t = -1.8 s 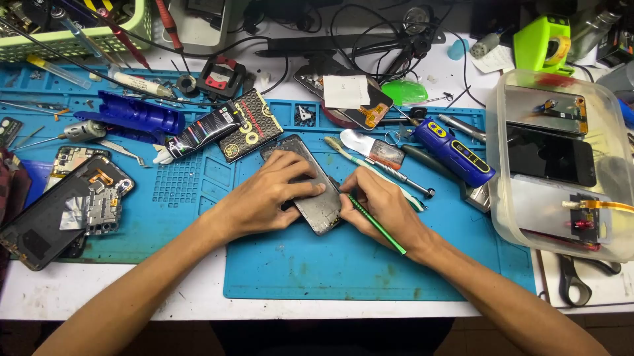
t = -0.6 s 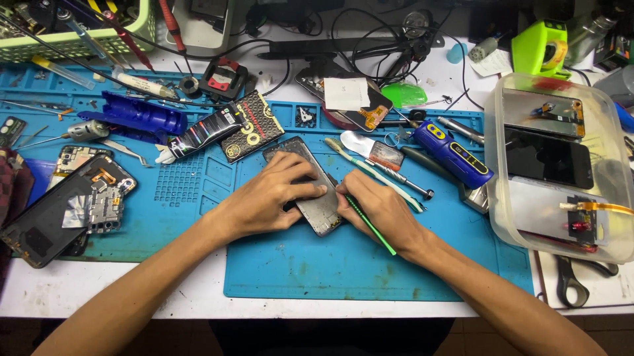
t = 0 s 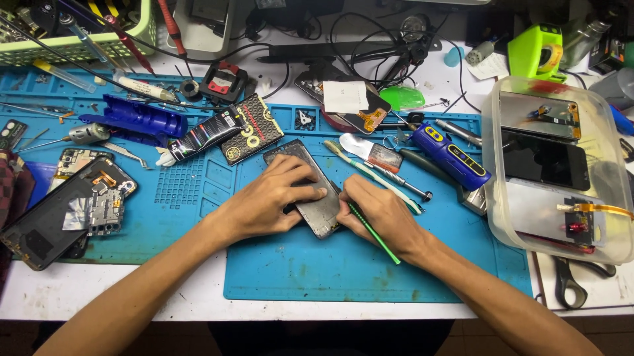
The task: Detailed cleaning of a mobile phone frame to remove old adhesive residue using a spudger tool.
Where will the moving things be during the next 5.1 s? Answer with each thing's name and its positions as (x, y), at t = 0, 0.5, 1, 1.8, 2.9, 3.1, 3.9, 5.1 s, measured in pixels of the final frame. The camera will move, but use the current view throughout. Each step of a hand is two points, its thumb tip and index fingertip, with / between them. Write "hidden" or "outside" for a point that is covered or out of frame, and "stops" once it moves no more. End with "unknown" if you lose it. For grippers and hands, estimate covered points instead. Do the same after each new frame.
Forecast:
gray metal phone frame: (306, 189) (306, 190) (306, 190) (306, 189) (309, 190) (310, 190) (318, 197) (322, 200)
left hand: (297, 209)/(319, 201) (298, 208)/(320, 202) (298, 208)/(319, 201) (298, 209)/(320, 200) (281, 182)/(306, 173) (280, 185)/(309, 172) (292, 194)/(316, 189) (302, 199)/(320, 195)
right hand: (341, 200)/(347, 204) (336, 195)/(339, 198) (336, 193)/(340, 197) (335, 197)/(343, 202) (343, 204)/(346, 203) (339, 197)/(342, 199) (336, 205)/(341, 203) (333, 194)/(337, 195)

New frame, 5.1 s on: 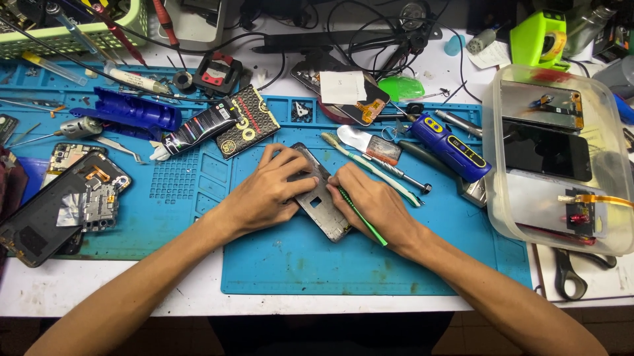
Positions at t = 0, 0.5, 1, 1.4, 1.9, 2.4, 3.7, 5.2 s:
green-handled spudger tool: (358, 212) (367, 220) (375, 206) (370, 205) (371, 213) (371, 215) (363, 214) (365, 216)
right hand: (329, 186)/(333, 188) (335, 191)/(341, 194) (348, 183)/(352, 179) (341, 188)/(341, 180) (340, 192)/(343, 186) (338, 190)/(342, 189) stops

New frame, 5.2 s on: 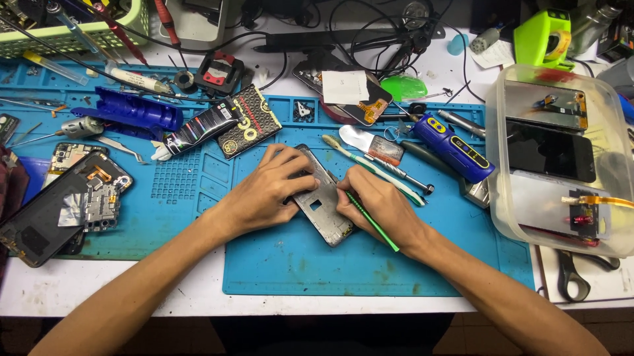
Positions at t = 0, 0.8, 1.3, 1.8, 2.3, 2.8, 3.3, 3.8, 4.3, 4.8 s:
green-handled spudger tool: (368, 217) (361, 207) (367, 215) (369, 221) (364, 215) (361, 207) (368, 219) (372, 223) (366, 216) (362, 204)
right hand: (339, 189)/(344, 193) (333, 184)/(333, 185) (338, 188)/(343, 192) (337, 194)/(347, 198) (335, 188)/(340, 192) (330, 185)/(334, 185) (338, 191)/(344, 196) (339, 194)/(348, 201) (336, 190)/(341, 192) (330, 181)/(333, 181)

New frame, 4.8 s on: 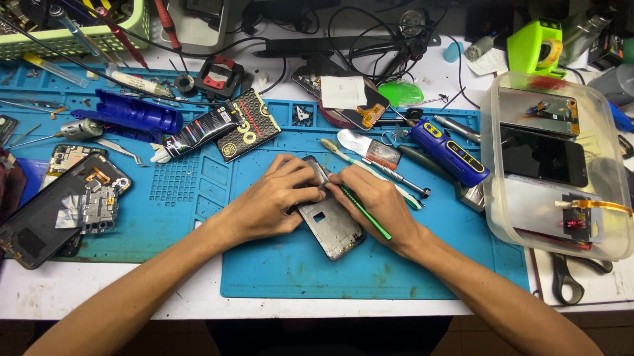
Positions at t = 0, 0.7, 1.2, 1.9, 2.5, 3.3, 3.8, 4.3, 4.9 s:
green-handled spudger tool: (361, 207) (365, 231) (365, 227) (360, 221) (367, 225) (360, 218) (358, 213) (358, 216) (363, 220)
left hand: (295, 205)/(320, 202) (293, 198)/(310, 192) stops
right hand: (329, 184)/(332, 184) (336, 205)/(339, 205) (338, 198)/(340, 199) (333, 195)/(337, 198) (337, 198)/(341, 199) (331, 194)/(335, 195) (329, 190)/(333, 190) (331, 191)/(337, 193) (336, 194)/(339, 197)

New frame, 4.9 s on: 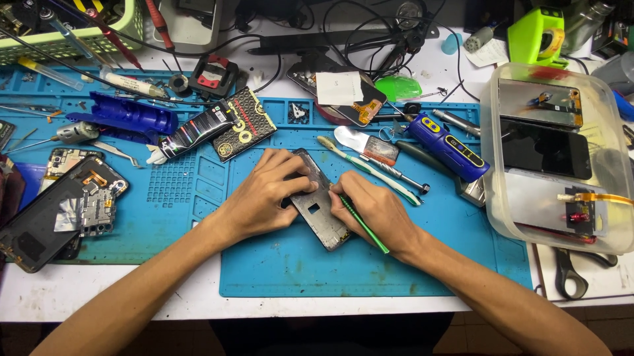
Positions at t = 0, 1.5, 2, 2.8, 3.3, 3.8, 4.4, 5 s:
green-handled spudger tool: (360, 219) (361, 223) (358, 219) (361, 225) (356, 214) (355, 206) (360, 219) (359, 217)

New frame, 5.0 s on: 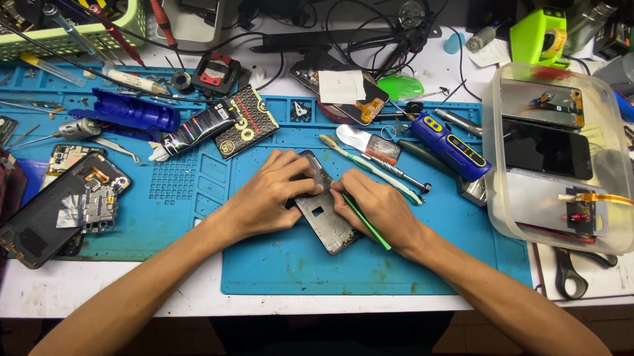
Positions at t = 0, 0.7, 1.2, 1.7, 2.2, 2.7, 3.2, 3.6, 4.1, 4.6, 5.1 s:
green-handled spudger tool: (362, 216) (355, 207) (358, 214) (361, 217) (360, 212) (366, 214) (365, 213) (360, 207) (363, 210) (372, 225) (371, 219)
right hand: (333, 190)/(338, 194) (328, 185)/(330, 183) (332, 190)/(336, 189) (334, 190)/(338, 191) (333, 187)/(337, 187) (336, 191)/(336, 182) (336, 189)/(338, 188) (333, 185)/(336, 183) (337, 185)/(340, 187) (343, 198)/(348, 202) (343, 193)/(348, 197)

